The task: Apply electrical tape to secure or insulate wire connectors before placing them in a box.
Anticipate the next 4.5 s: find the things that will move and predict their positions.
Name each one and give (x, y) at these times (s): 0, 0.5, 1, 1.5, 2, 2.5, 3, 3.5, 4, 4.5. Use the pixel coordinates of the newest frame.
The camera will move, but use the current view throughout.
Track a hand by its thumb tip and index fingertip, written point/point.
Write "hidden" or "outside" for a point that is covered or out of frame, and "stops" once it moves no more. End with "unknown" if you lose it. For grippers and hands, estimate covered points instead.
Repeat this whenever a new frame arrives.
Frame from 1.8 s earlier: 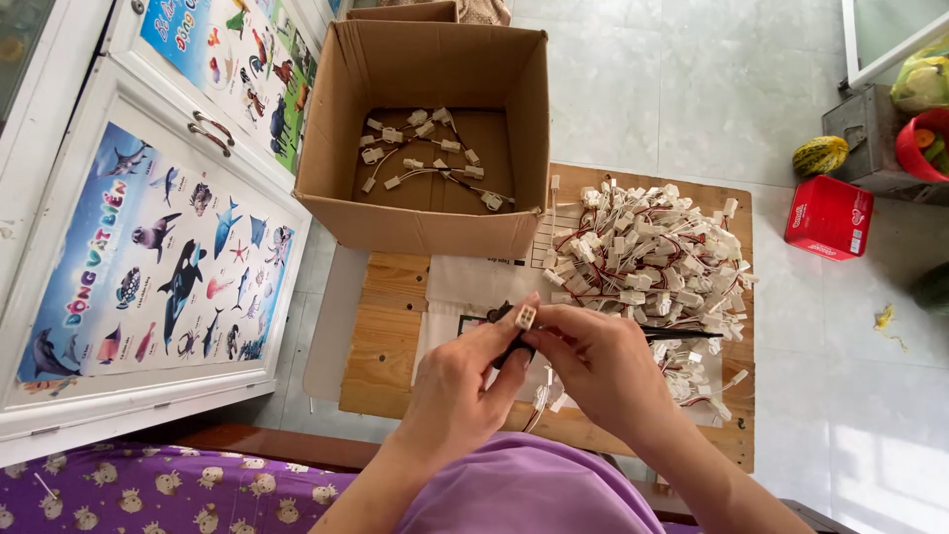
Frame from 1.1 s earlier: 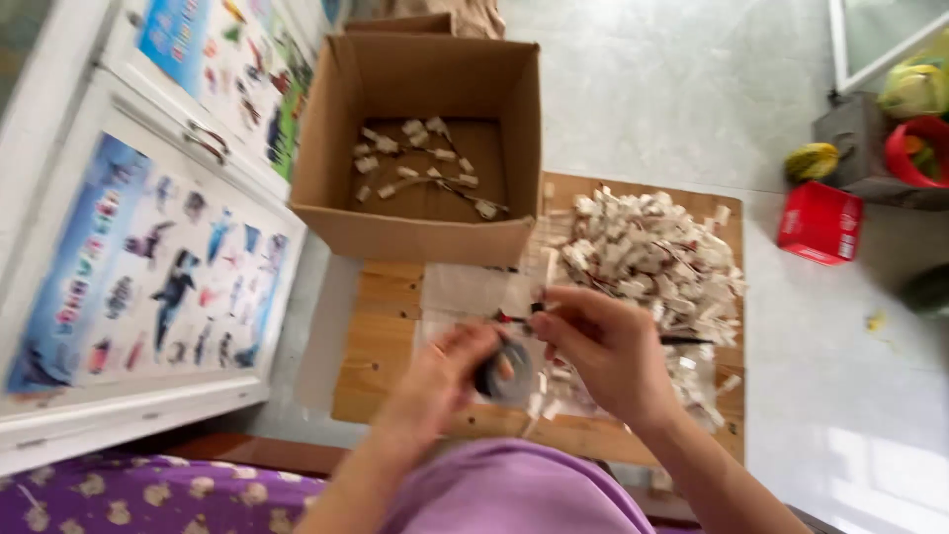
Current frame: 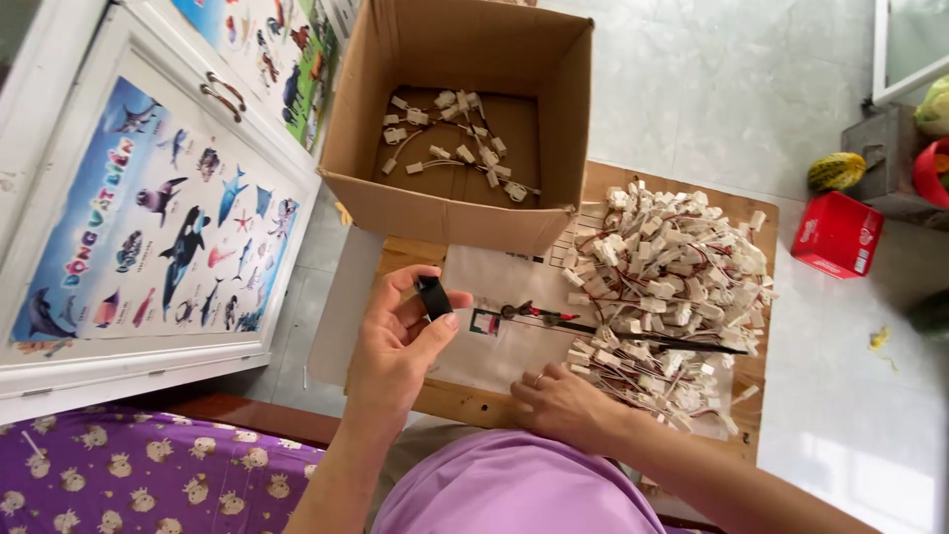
black electrical tape roll: (433, 298) (403, 302) (394, 313) (525, 364) (553, 342) (554, 338) (567, 304) (585, 331) (561, 308) (569, 327)
wire with white connectors: hidden (569, 391) (545, 309) (551, 312) (567, 315) (565, 314) (566, 321) (592, 339) (556, 338) (560, 344)
left hand: (452, 316)/(435, 275) (421, 318)/(405, 281) (406, 319)/(389, 286) (527, 358)/(469, 285) (557, 324)/(490, 262) (558, 300)/(493, 248) (500, 300)/(564, 347) (589, 338)/(591, 317) (556, 343)/(494, 274) (571, 361)/(525, 271)
right hand: (533, 427)/(518, 415) (533, 432)/(546, 431) (552, 313)/(547, 304) (563, 321)/(565, 314) (573, 328)/(573, 314) (575, 327)/(569, 316) (588, 341)/(585, 329) (594, 368)/(589, 351) (591, 354)/(591, 343) (585, 357)/(589, 358)

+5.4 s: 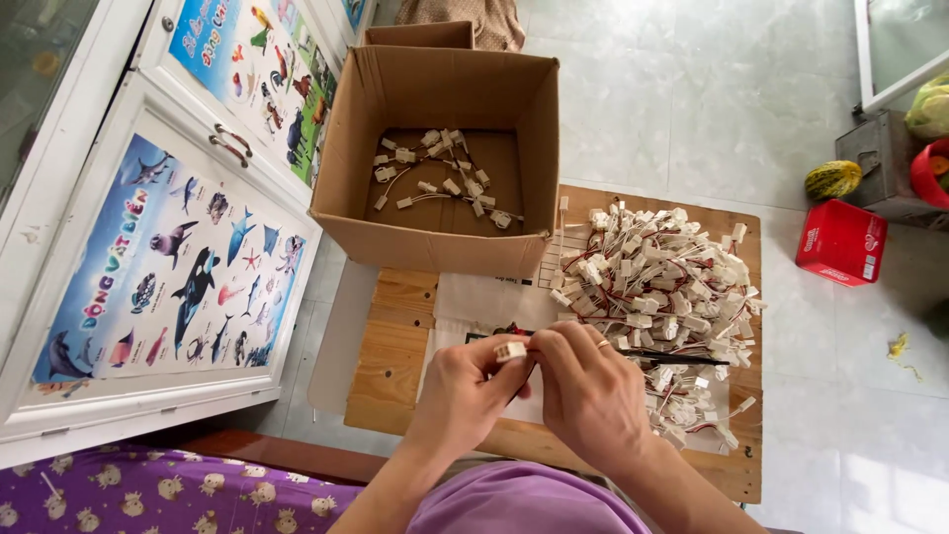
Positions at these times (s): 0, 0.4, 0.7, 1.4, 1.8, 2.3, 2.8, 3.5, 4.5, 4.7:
black electrical tape roll: (507, 371) (512, 419) (481, 321) (487, 243) (315, 168) (459, 287) (531, 311) (482, 373) (536, 365) (535, 366)
wire with white connectors: (531, 353) (536, 385) (537, 342) (533, 287) (438, 213) stops
wire with white connectors: hidden hidden hidden hidden (669, 368) (681, 366) (587, 338) (539, 334) stops
left hand: (525, 357)/(541, 353) (528, 372)/(542, 380) (502, 340)/(491, 299) (530, 269)/(504, 226) (351, 160)/(312, 148) (492, 299)/(471, 265) (563, 327)/(552, 295) (485, 381)/(456, 300) (535, 337)/(470, 292) (541, 333)/(463, 291)
right hand: (542, 357)/(538, 341) (559, 385)/(542, 364) (548, 371)/(545, 351) (540, 309)/(529, 287) (648, 377)/(648, 372) (670, 385)/(666, 371) (587, 353)/(582, 333) (544, 346)/(535, 335) (548, 360)/(547, 341) (552, 357)/(551, 340)

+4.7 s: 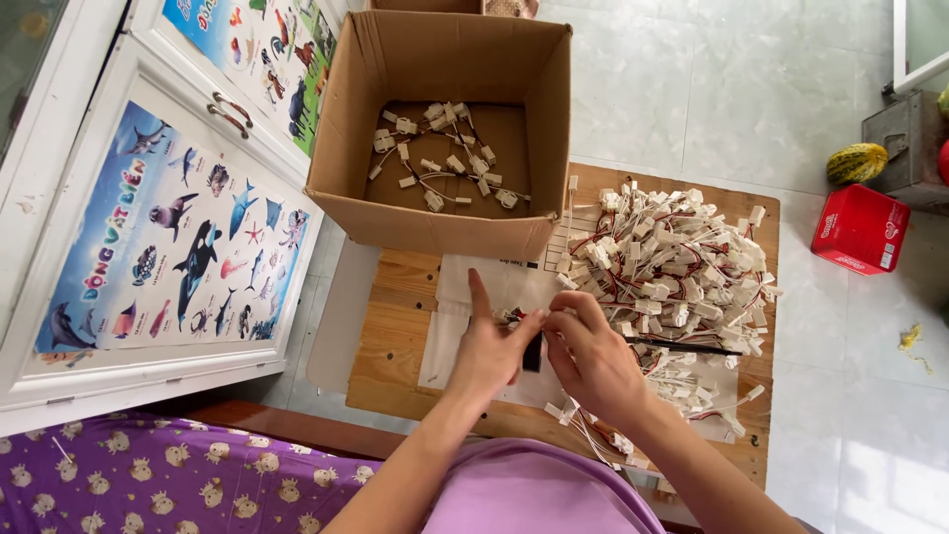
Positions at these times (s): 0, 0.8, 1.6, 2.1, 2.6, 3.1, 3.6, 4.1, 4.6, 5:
black electrical tape roll: (531, 349) (535, 335) (521, 355) (512, 347) (521, 425) (483, 282) (337, 115) (373, 215) (417, 304) (445, 327)
wire with white connectors: (543, 317) (546, 344) (516, 350) (526, 323) (533, 348) (533, 310) (441, 128) hidden hidden hidden
wire with white connectors: hidden hidden hidden hidden hidden hidden hidden hidden (529, 319) (504, 316)
left hand: (537, 316)/(459, 273) (536, 361)/(546, 321) (518, 360)/(513, 282) (530, 357)/(525, 336) (534, 378)/(541, 390) (516, 305)/(491, 253) (381, 101)/(338, 98) (407, 223)/(374, 186) (423, 314)/(421, 276) (455, 343)/(388, 243)
right hand: (548, 340)/(547, 322) (553, 365)/(548, 347) (542, 359)/(543, 352) (542, 340)/(540, 314) (548, 352)/(547, 338) (543, 330)/(530, 312) (607, 386)/(593, 380) (584, 402)/(587, 379) (530, 320)/(529, 313) (511, 320)/(507, 305)

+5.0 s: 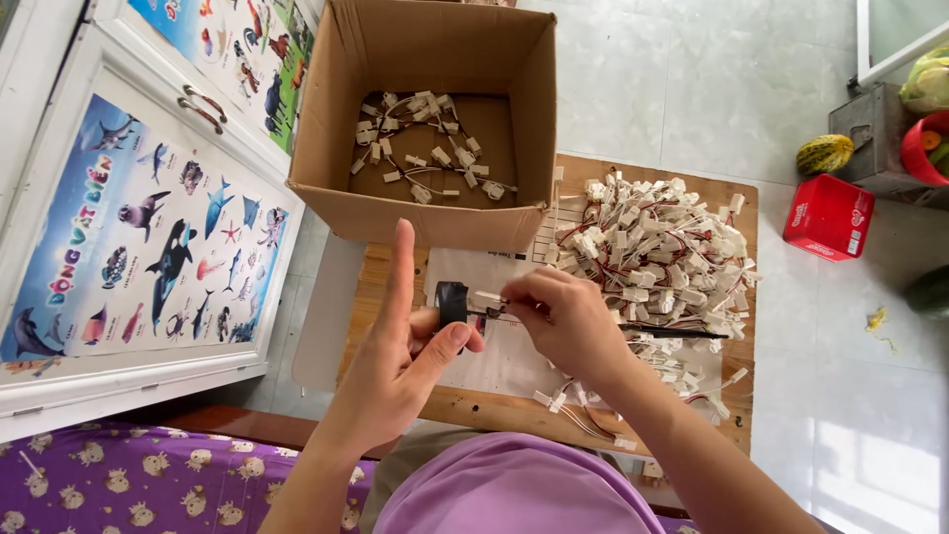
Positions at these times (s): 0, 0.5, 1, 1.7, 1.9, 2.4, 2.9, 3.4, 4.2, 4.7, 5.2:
black electrical tape roll: (452, 311) (483, 357) (503, 364) (533, 338) (536, 336) (533, 331) (536, 318) (549, 329) (536, 440) (517, 409) (536, 352)
wire with white connectors: (507, 303) (517, 301) (521, 306) (543, 309) (545, 307) (536, 306) (529, 303) (542, 355) (541, 382) (532, 389) (532, 355)
left hand: (463, 327)/(394, 226) (477, 354)/(430, 264) (501, 354)/(449, 282) (533, 317)/(479, 259) (536, 304)/(482, 252) (514, 323)/(484, 283) (516, 335)/(539, 357) (532, 340)/(553, 333) (511, 373)/(512, 286) (481, 327)/(517, 304) (530, 368)/(524, 305)
right hand: (515, 306)/(510, 291) (517, 307)/(514, 305) (546, 313)/(539, 308) (554, 326)/(551, 318) (556, 325)/(552, 318) (551, 313)/(549, 304) (552, 311)/(550, 312) (566, 371)/(564, 364) (553, 382)/(548, 384) (546, 389)/(546, 393) (549, 357)/(548, 357)

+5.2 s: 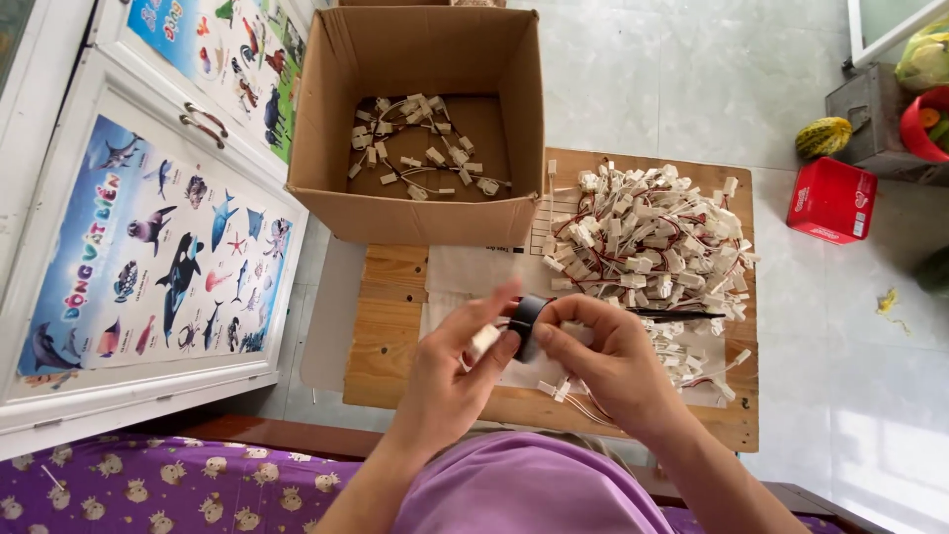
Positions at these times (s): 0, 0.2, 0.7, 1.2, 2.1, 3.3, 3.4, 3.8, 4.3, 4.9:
black electrical tape roll: (525, 328) (523, 335) (502, 341) (519, 394) (494, 275) (333, 257) (328, 278) (366, 307) (454, 303) (518, 332)
wire with white connectors: (522, 332) (516, 338) (521, 326) (524, 345) (534, 303) hidden hidden hidden hidden hidden
wire with white connectors: hidden hidden hidden hidden hidden (543, 302) (521, 292) (491, 296) (501, 307) (529, 301)
left hand: (520, 344)/(510, 282) (523, 357)/(515, 294) (528, 344)/(524, 287) (524, 338)/(534, 346) (527, 292)/(506, 250) (361, 262)/(336, 235) (354, 279)/(329, 252) (379, 314)/(372, 284) (465, 311)/(463, 290) (521, 326)/(459, 268)
right hand: (539, 333)/(538, 334) (538, 333)/(536, 331) (533, 329)/(525, 310) (544, 347)/(538, 328) (532, 327)/(528, 310) (551, 316)/(534, 297) (527, 302)/(508, 285) (494, 298)/(494, 278) (518, 312)/(501, 305) (535, 310)/(538, 303)

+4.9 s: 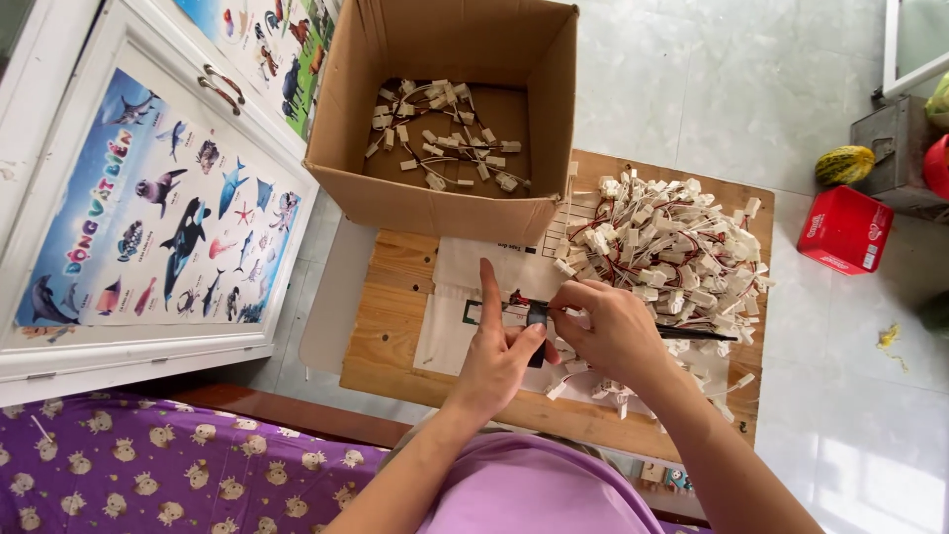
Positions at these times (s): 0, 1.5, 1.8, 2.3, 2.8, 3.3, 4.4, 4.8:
black electrical tape roll: (535, 335) (557, 307) (555, 369) (532, 340) (551, 321) (558, 310) (522, 292) (534, 275)
wire with white connectors: (549, 306) (558, 334) (559, 329) (535, 370) (536, 350) (542, 330) (553, 326) (569, 311)
left hand: (539, 330)/(482, 265) (498, 294)/(555, 315) (544, 344)/(561, 316) (512, 303)/(537, 287) (535, 343)/(525, 270) (550, 354)/(527, 283) (538, 311)/(539, 280) (559, 302)/(542, 252)
right hand: (554, 315)/(557, 308) (580, 349)/(578, 340) (584, 339)/(576, 337) (559, 376)/(556, 375) (563, 365)/(559, 372) (576, 348)/(571, 356) (573, 335)/(554, 319) (566, 335)/(553, 324)

